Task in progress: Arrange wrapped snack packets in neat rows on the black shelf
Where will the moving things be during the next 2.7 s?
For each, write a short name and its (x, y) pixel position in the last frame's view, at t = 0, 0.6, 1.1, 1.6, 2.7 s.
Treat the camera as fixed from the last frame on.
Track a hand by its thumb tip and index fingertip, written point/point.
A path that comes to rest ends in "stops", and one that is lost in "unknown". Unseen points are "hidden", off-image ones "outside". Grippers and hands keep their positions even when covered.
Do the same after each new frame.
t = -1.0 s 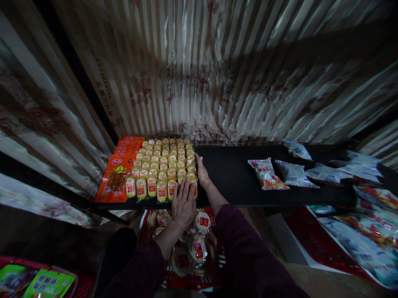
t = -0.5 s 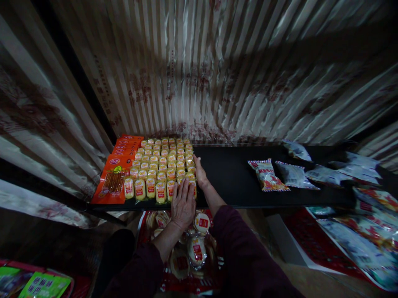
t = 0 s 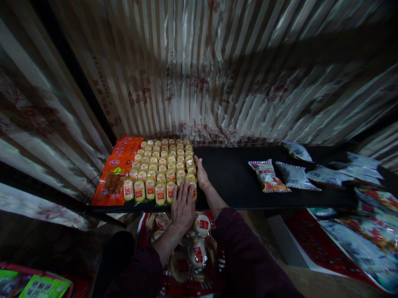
left hand: (191, 200)/(193, 186) (198, 200)/(199, 185) (198, 196)/(200, 182) (198, 196)/(200, 182) (185, 212)/(185, 194)
right hand: (200, 158)/(194, 155) (201, 151)/(196, 149) (198, 147)/(191, 147) unknown

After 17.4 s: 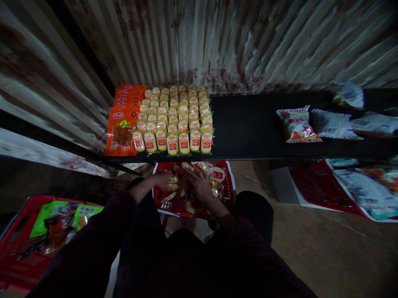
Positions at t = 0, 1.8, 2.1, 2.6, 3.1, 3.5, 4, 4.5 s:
small yellow cake packet with red label: hidden hidden hidden hidden (180, 186) (178, 185) (188, 186) (182, 185)
right hand: (189, 183)/(184, 177) (205, 182)/(201, 178) (212, 180)/(208, 177) (191, 198)/(186, 189) (198, 186)/(196, 181) (202, 185)/(199, 180) (207, 184)/(206, 177) (198, 196)/(192, 187)

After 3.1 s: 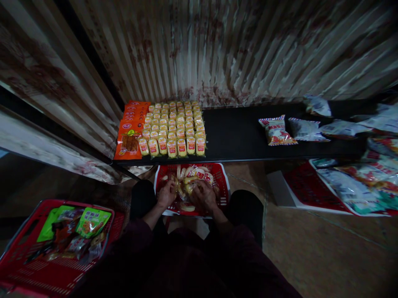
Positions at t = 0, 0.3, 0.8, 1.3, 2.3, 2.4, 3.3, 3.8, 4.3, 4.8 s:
small yellow cake packet with red label: (179, 187) (177, 186) (186, 187) (181, 187) (189, 188) (187, 189) (186, 194) (186, 194) (186, 191) (186, 189)
left hand: (172, 189)/(176, 187) (179, 200)/(185, 200) (182, 197)/(182, 182) (181, 196)/(180, 185) (182, 202)/(188, 189) (183, 202)/(186, 189) (181, 201)/(185, 188) (181, 198)/(180, 182) (180, 196)/(180, 182) (184, 195)/(184, 181)
right hand: (196, 186)/(194, 182) (199, 185)/(197, 181) (204, 184)/(203, 179) (195, 194)/(190, 186) (190, 198)/(191, 186) (190, 198)/(191, 186) unknown

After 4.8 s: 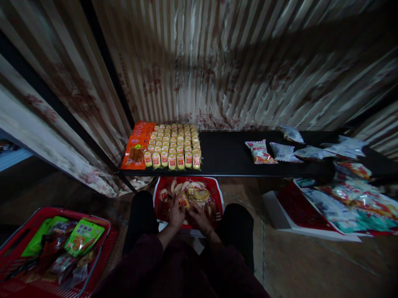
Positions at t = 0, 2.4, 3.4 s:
small yellow cake packet with red label: (183, 201) (193, 193) (201, 186)
left hand: (181, 207)/(181, 193) (187, 204)/(190, 192) (195, 196)/(198, 190)

